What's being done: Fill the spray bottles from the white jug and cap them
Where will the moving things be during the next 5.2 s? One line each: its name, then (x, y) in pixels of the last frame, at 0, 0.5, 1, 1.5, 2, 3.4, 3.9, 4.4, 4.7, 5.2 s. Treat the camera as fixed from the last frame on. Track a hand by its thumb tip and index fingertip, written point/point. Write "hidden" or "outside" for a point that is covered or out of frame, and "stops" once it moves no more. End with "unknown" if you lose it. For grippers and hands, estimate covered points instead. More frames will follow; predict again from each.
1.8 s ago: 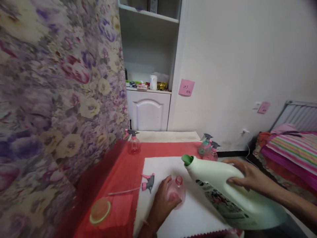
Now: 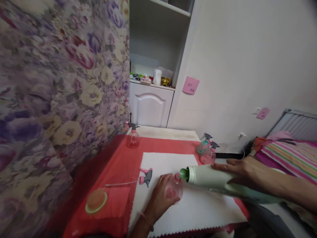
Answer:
left hand: (175, 199)/(174, 175) (175, 199)/(174, 174) (178, 185)/(177, 171) (183, 178)/(184, 173) stops

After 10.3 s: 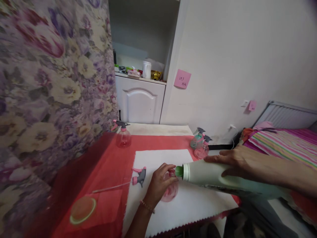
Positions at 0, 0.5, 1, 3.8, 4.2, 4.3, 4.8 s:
white detergent jug with green spout: (223, 177) (224, 177) (224, 177) (224, 177) (224, 177) (225, 178) (226, 187)

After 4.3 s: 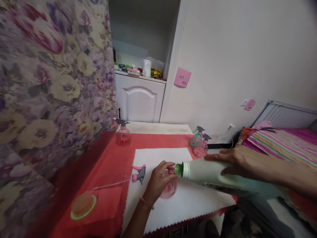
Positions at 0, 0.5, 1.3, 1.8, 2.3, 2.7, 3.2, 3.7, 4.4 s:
white detergent jug with green spout: (223, 175) (224, 184) (173, 142) stops
round pink spray bottle: (168, 184) (169, 184) (168, 182) (168, 183) (167, 184) (172, 181) (185, 186) stops
grey and pink spray head with tube: (140, 175) (140, 175) (140, 175) (140, 175) (141, 174) (142, 173) (150, 163) (166, 164) (193, 164)
left hand: (176, 175)/(177, 166) (175, 175)/(175, 165) (173, 186)/(171, 167) (169, 191)/(167, 169) (134, 180)/(140, 176) (132, 181)/(139, 178) (144, 173)/(148, 168) unknown
right hand: (222, 171)/(206, 159) (222, 176)/(208, 160) (179, 144)/(186, 133) (184, 163)/(184, 155) (169, 201)/(170, 169) (172, 193)/(173, 169) (185, 199)/(186, 173) (185, 195)/(186, 173) (184, 196)/(187, 172)

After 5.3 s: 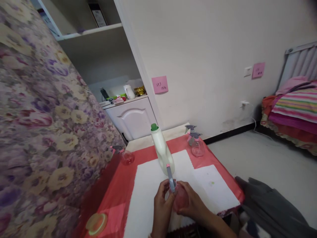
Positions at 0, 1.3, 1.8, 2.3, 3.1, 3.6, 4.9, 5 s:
left hand: (176, 188)/(174, 182) (167, 189)/(168, 182) (173, 179)/(172, 183) stops
right hand: (182, 212)/(177, 183) (176, 191)/(170, 184) (175, 190)/(171, 185) (171, 190)/(172, 186) (171, 191)/(170, 186) (171, 189)/(172, 186) stops

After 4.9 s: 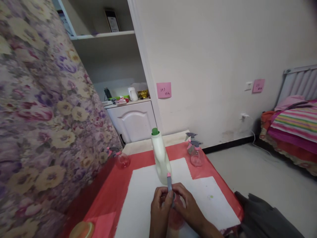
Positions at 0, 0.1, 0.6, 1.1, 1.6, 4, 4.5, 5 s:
round pink spray bottle: (175, 216) (176, 216) (175, 216) (176, 211) (176, 211) hidden (204, 171) (204, 172)
grey and pink spray head with tube: (170, 188) (170, 188) (170, 188) (170, 188) (171, 186) hidden (202, 155) (202, 155)
left hand: (173, 191)/(172, 193) (173, 191)/(172, 193) (174, 190)/(173, 193) (170, 192)/(172, 190) (166, 197)/(172, 197) (159, 214)/(157, 204) stops
right hand: (170, 200)/(169, 195) (171, 199)/(170, 196) (170, 199)/(171, 196) (174, 217)/(171, 191) (179, 217)/(174, 187) unknown

